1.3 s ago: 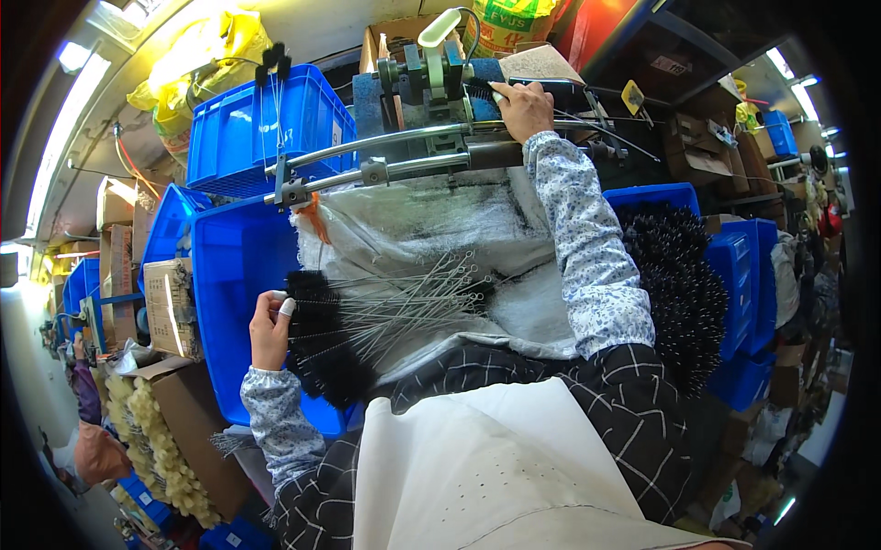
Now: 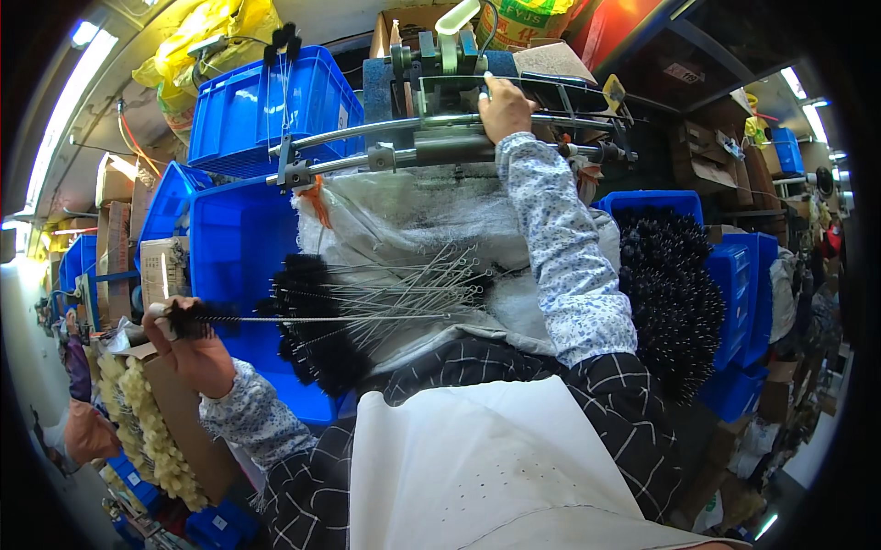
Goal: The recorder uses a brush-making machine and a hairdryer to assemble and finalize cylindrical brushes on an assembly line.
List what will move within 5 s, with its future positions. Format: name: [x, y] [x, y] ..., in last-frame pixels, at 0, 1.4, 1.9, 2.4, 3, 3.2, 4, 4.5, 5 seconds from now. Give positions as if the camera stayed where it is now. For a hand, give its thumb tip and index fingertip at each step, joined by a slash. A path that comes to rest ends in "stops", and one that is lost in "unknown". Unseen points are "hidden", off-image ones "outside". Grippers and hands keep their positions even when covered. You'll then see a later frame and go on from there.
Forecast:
black wire-handled bottle brush: [241, 319] [432, 241] [530, 97] [530, 75] [498, 78] [484, 78] [528, 70] [506, 258] hidden
black wire-handled bottle brush: hidden hidden [327, 299] [212, 269] [225, 279] [223, 285] [260, 252] [405, 229] [531, 102]
sliding metal machine carriage: [496, 139] [543, 145] [543, 145] [543, 145] [515, 142] [500, 142] [545, 141] stops
left hand: [162, 331]/[156, 309] [369, 229]/[372, 222] [279, 293]/[276, 297] [157, 288]/[144, 279] [144, 302]/[137, 283] [140, 307]/[136, 290] [180, 267]/[171, 253] [308, 211]/[319, 207] [291, 329]/[284, 331]
right hand: [485, 96]/[488, 78] [441, 250]/[428, 248] [504, 91]/[502, 80] [515, 81]/[492, 66] [502, 97]/[506, 77] [489, 96]/[492, 78] [537, 68]/[540, 63] [540, 221]/[517, 201] [509, 94]/[507, 81]

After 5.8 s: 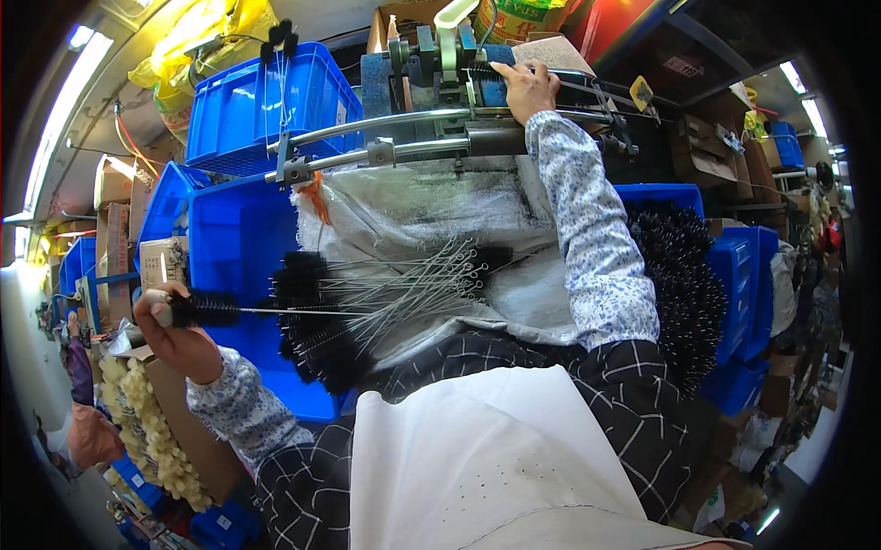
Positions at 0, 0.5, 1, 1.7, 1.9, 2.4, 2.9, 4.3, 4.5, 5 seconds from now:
black wire-handled bottle brush: [523, 71] [515, 73] [486, 70] [516, 71] [533, 66] hidden hidden hidden hidden hidden
black wire-handled bottle brush: [245, 309] [211, 325] [168, 316] [246, 307] [310, 279] [440, 239] [525, 94] [499, 72] [484, 70] [500, 72]
black wire-handled bottle brush: hidden hidden hidden hidden hidden hidden [336, 327] [165, 398] [169, 407] [233, 350]
sliding metal machine carriage: [548, 136] [540, 136] [501, 134] [539, 135] [539, 135] [539, 135] [539, 135] [515, 135] [497, 135] [513, 136]
left hand: [153, 311]/[156, 292] [113, 335]/[120, 313] [92, 348]/[84, 324] [137, 313]/[143, 297] [174, 261]/[176, 239] [353, 235]/[354, 229] [293, 351]/[287, 345] [95, 425]/[85, 423] [102, 426]/[93, 427] [138, 376]/[123, 353]
right hand: [514, 79]/[497, 66] [521, 91]/[526, 72] [490, 90]/[493, 72] [518, 85]/[521, 75] [543, 65]/[543, 58] [493, 247]/[466, 231] [502, 88]/[498, 74] [500, 92]/[505, 72] [484, 91]/[488, 72] [498, 91]/[501, 72]

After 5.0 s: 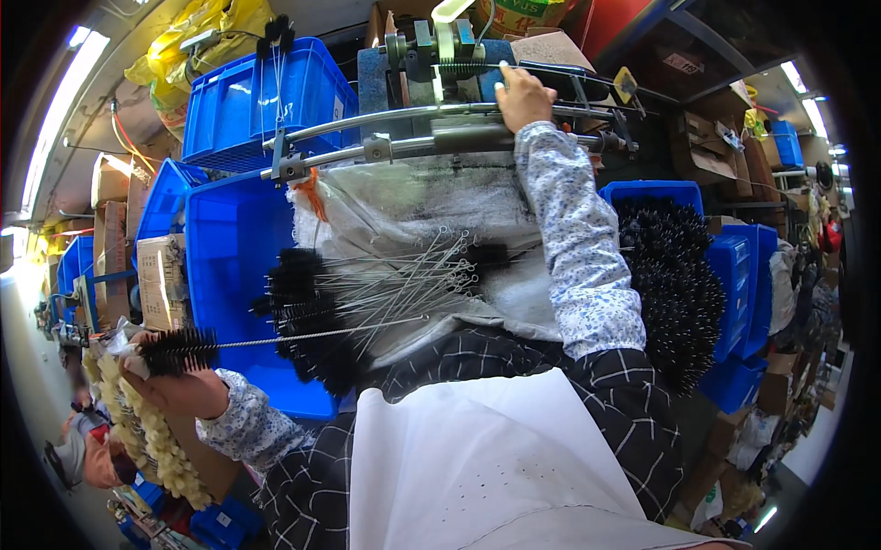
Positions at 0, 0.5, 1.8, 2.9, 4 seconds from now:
black wire-handled bottle brush: [502, 67] [562, 70] hidden hidden hidden
black wire-handled bottle brush: [231, 345] [327, 260] [526, 89] [501, 67] [478, 66]
black wire-handled bottle brush: hidden hidden [330, 306] [219, 358] [225, 354]
sliding metal machine carriage: [515, 132] [546, 132] [546, 132] [515, 132] [484, 136]
left hand: [136, 372]/[121, 348] [214, 263]/[218, 249] [276, 313]/[272, 313] [124, 380]/[140, 364] [124, 370]/[138, 356]
right hand: [501, 86]/[504, 67] [571, 72]/[564, 67] [505, 83]/[498, 69] [502, 84]/[507, 65] [477, 84]/[479, 68]

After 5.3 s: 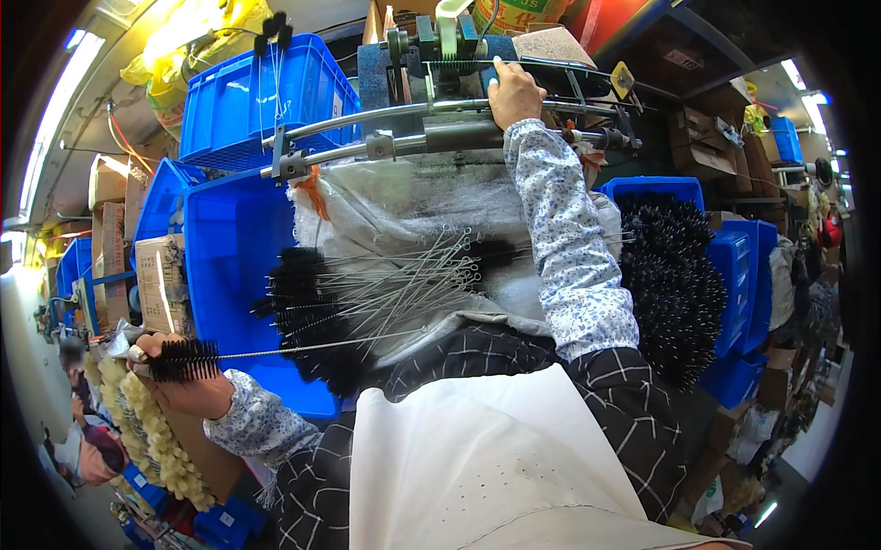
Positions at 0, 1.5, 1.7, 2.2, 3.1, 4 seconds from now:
black wire-handled bottle brush: [493, 63] [550, 64] [587, 131] hidden hidden hidden
black wire-handled bottle brush: [231, 356] [322, 282] [337, 258] [514, 126] [532, 65] [490, 62]
black wire-handled bottle brush: hidden hidden hidden hidden [337, 317] [247, 336]
sliding metal machine carriage: [505, 131] [555, 127] [555, 127] [555, 127] [555, 127] [506, 129]
left hand: [138, 369]/[153, 358] [210, 271]/[219, 253] [230, 256]/[239, 239] [263, 307]/[259, 296] [288, 333]/[287, 339] [165, 356]/[154, 337]
right hand: [495, 82]/[497, 63] [563, 65]/[564, 59] [606, 143]/[600, 132] [492, 126]/[485, 110] [527, 69]/[520, 52] [494, 81]/[498, 62]

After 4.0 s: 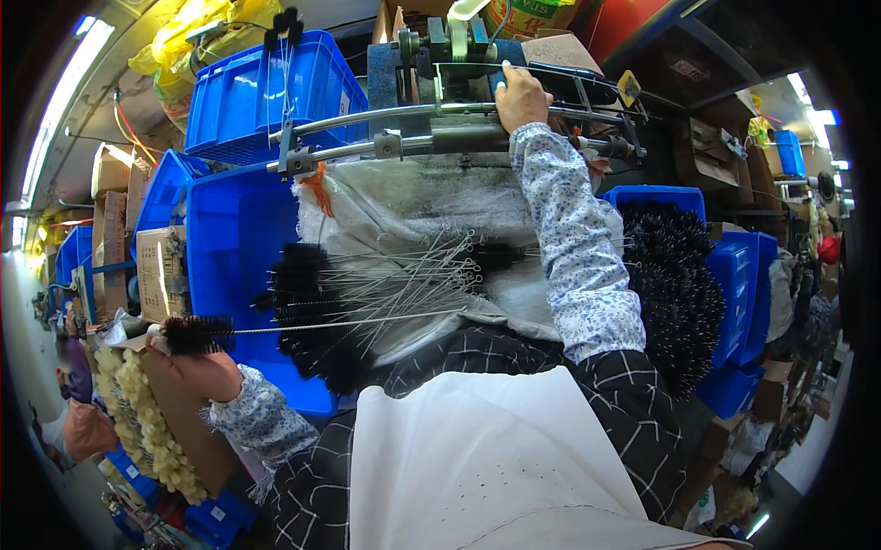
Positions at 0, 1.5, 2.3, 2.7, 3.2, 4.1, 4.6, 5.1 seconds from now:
black wire-handled bottle brush: [248, 330] [435, 238] [536, 90] [524, 63] [520, 68] [484, 66] [520, 68] [568, 72]
black wire-handled bottle brush: hidden hidden hidden [325, 288] [203, 321] [253, 306] [254, 303] [341, 246]
sliding metal machine carriage: [513, 133] [552, 135] [552, 135] [552, 135] [536, 136] [488, 134] [536, 138] [550, 132]
left hand: [163, 347]/[153, 328] [362, 241]/[363, 234] [294, 316]/[288, 315] [269, 287]/[270, 287] [138, 344]/[131, 331] [173, 311]/[170, 290] [177, 311]/[171, 290] [244, 238]/[249, 228]
right hand: [503, 86]/[507, 67] [443, 248]/[436, 249] [515, 81]/[510, 69] [516, 74]/[504, 56] [522, 87]/[529, 68] [479, 86]/[485, 66] [523, 87]/[528, 69] [585, 80]/[581, 75]

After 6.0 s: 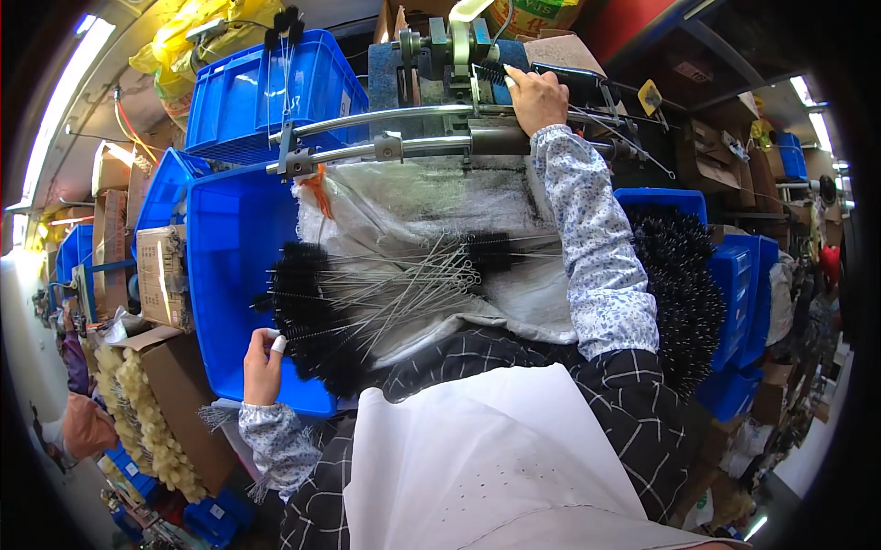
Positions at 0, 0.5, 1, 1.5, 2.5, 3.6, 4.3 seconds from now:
black wire-handled bottle brush: [537, 91] [535, 91] [530, 70] [515, 67] [531, 70] hidden hidden
black wire-handled bottle brush: [333, 330] [311, 324] [271, 322] [191, 362] [273, 292] [545, 98] [534, 68]
black wire-handled bottle brush: hidden hidden hidden hidden hidden [320, 298] [298, 296]
sliding metal machine carriage: [553, 136] [553, 136] [551, 136] [533, 134] [556, 139] stops
left hand: [281, 340]/[278, 340] [227, 337]/[232, 332] [184, 327]/[189, 313] [131, 390]/[126, 374] [186, 304]/[189, 291] [264, 278]/[262, 277] [218, 281]/[221, 286]
right hand: [512, 83]/[510, 71] [512, 82]/[505, 69] [535, 91]/[544, 71] [519, 86]/[524, 68] [537, 82]/[539, 71] [520, 86]/[516, 71] [520, 74]/[507, 58]

